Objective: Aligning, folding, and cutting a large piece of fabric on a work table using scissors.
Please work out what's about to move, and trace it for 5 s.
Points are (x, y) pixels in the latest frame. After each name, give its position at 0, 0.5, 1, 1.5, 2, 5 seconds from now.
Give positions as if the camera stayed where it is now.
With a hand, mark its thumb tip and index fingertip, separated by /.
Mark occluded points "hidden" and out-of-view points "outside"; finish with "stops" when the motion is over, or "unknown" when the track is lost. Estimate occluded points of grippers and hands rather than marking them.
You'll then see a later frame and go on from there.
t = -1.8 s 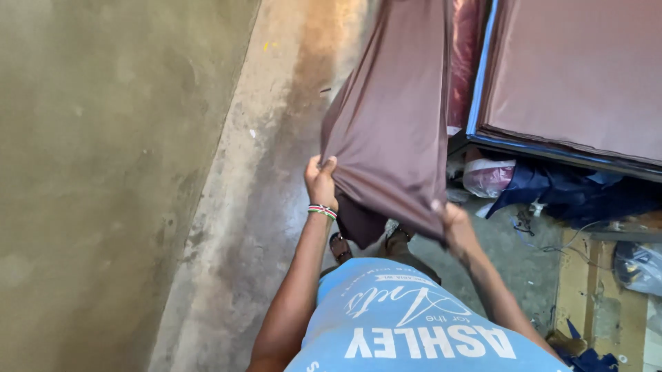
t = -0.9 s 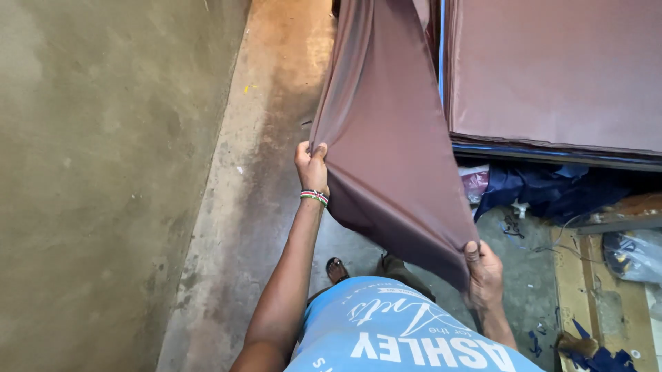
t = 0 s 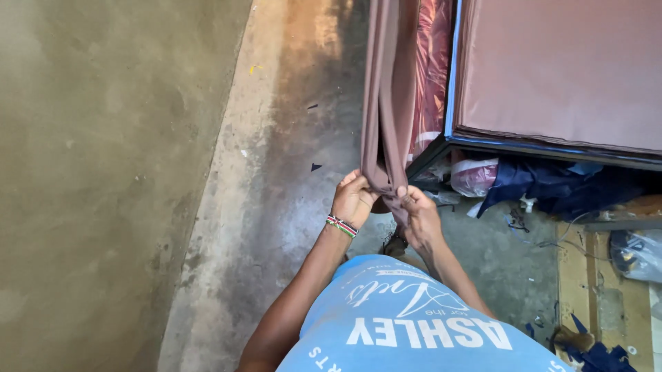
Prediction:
mauve-brown fabric sheet: (389, 98) (389, 81) (377, 66) (375, 65) (374, 94) (290, 38)
left hand: (373, 181)/(370, 173) (380, 167)/(387, 167) (379, 170)/(383, 172) (383, 168)/(384, 173) (380, 169)/(388, 165) outside
right hand: (399, 189)/(397, 194) (396, 180)/(404, 180) (389, 184)/(389, 177) (392, 183)/(392, 178) (391, 178)/(390, 171) (491, 152)/(497, 165)

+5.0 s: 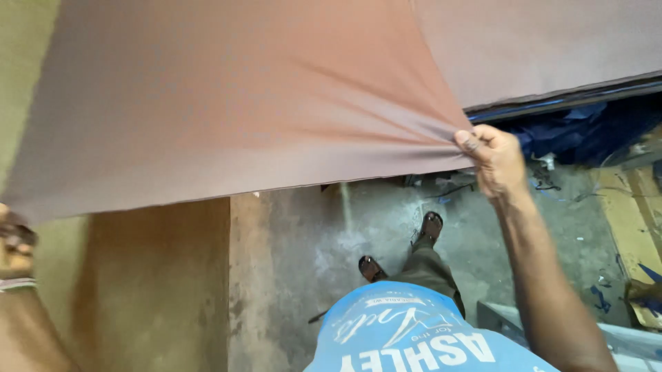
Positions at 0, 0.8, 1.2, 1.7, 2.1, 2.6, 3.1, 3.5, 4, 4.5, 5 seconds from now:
mauve-brown fabric sheet: (233, 93) outside outside outside outside outside outside outside outside outside outside
left hand: (5, 208)/(3, 218) (330, 111)/(332, 111) (380, 94)/(383, 92) (391, 97)/(386, 100) (388, 107)/(384, 110) (366, 122)/(362, 122) (401, 102)/(388, 91) outside outside outside outside
right hand: (458, 135)/(469, 146) outside outside outside outside outside outside outside outside outside outside

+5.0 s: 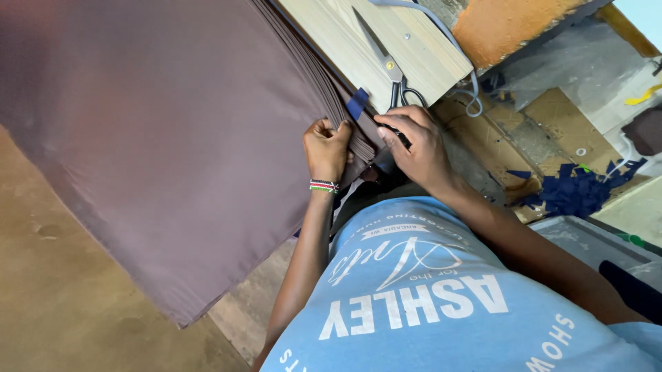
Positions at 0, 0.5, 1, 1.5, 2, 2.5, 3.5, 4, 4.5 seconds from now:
mauve-brown fabric sheet: (171, 139) (170, 172) (178, 181) (174, 176) (172, 163) (179, 173) stops
left hand: (347, 124)/(343, 131) (343, 127)/(341, 136) (346, 131)/(344, 141) (345, 130)/(345, 141) (343, 131)/(341, 144) (346, 132)/(345, 143) (344, 135)/(344, 142) stops
right hand: (381, 128)/(375, 117) (347, 139)/(346, 133) (359, 135)/(357, 126) (352, 134)/(354, 129) (353, 139)/(353, 134) (349, 140)/(351, 134) (348, 139)/(349, 134) (345, 142)/(345, 137) (342, 142)/(342, 138)

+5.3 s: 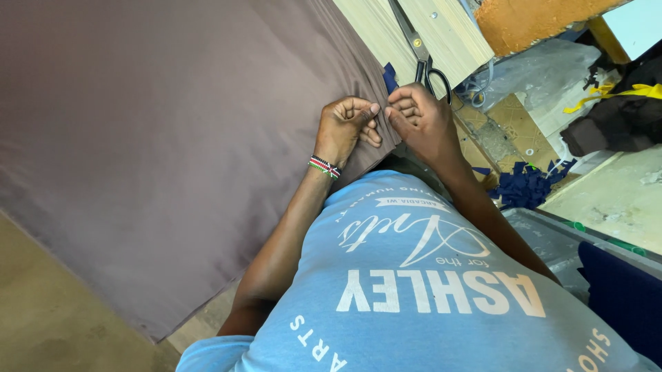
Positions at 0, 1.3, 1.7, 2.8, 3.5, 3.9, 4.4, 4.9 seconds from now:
mauve-brown fabric sheet: (171, 145) (179, 115) (168, 100) (213, 54) (200, 65) (190, 80) (193, 79) (187, 87)
left hand: (378, 106)/(377, 110) (371, 106)/(395, 72) (400, 113)/(387, 123) (397, 91)/(376, 111) (388, 96)/(375, 109) (390, 96)/(376, 109) stops
right hand: (392, 111)/(392, 98) (408, 112)/(414, 96) (399, 125)/(410, 100) (412, 136)/(397, 110) (418, 99)/(416, 80) (405, 106)/(408, 97) (410, 102)/(401, 98) (402, 110)/(407, 99)

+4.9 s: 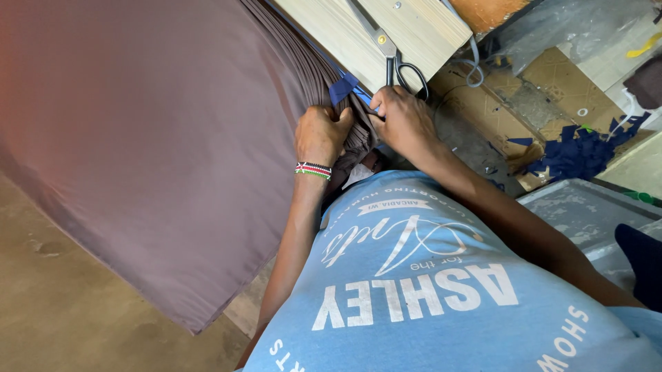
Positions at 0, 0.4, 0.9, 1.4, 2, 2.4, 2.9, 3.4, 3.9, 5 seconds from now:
mauve-brown fabric sheet: (160, 143) (157, 139) (156, 140) (160, 139) (158, 141) (158, 143) (159, 144) (159, 147) (160, 149) (164, 157)
left hand: (348, 113)/(342, 128) (348, 112)/(342, 129) (350, 113)/(344, 131) (346, 111)/(342, 134) (345, 115)/(340, 137) (343, 114)/(339, 135) (341, 115)/(337, 136) stops
right hand: (370, 119)/(373, 108) (366, 116)/(365, 112) (368, 111)/(362, 109) (359, 115)/(357, 112) (362, 117)/(354, 113) (356, 116)/(350, 114) (356, 116)/(351, 115) stops

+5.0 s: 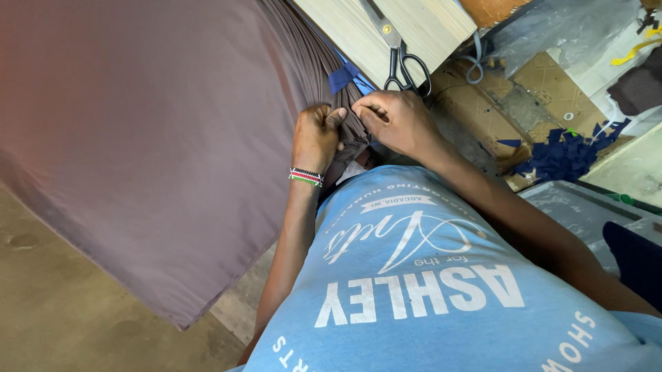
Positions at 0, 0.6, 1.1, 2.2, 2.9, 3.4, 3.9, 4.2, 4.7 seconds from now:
mauve-brown fabric sheet: (160, 139) (163, 144) (165, 147) (170, 160) (173, 164) (174, 168) (174, 171) (174, 172) (178, 176)

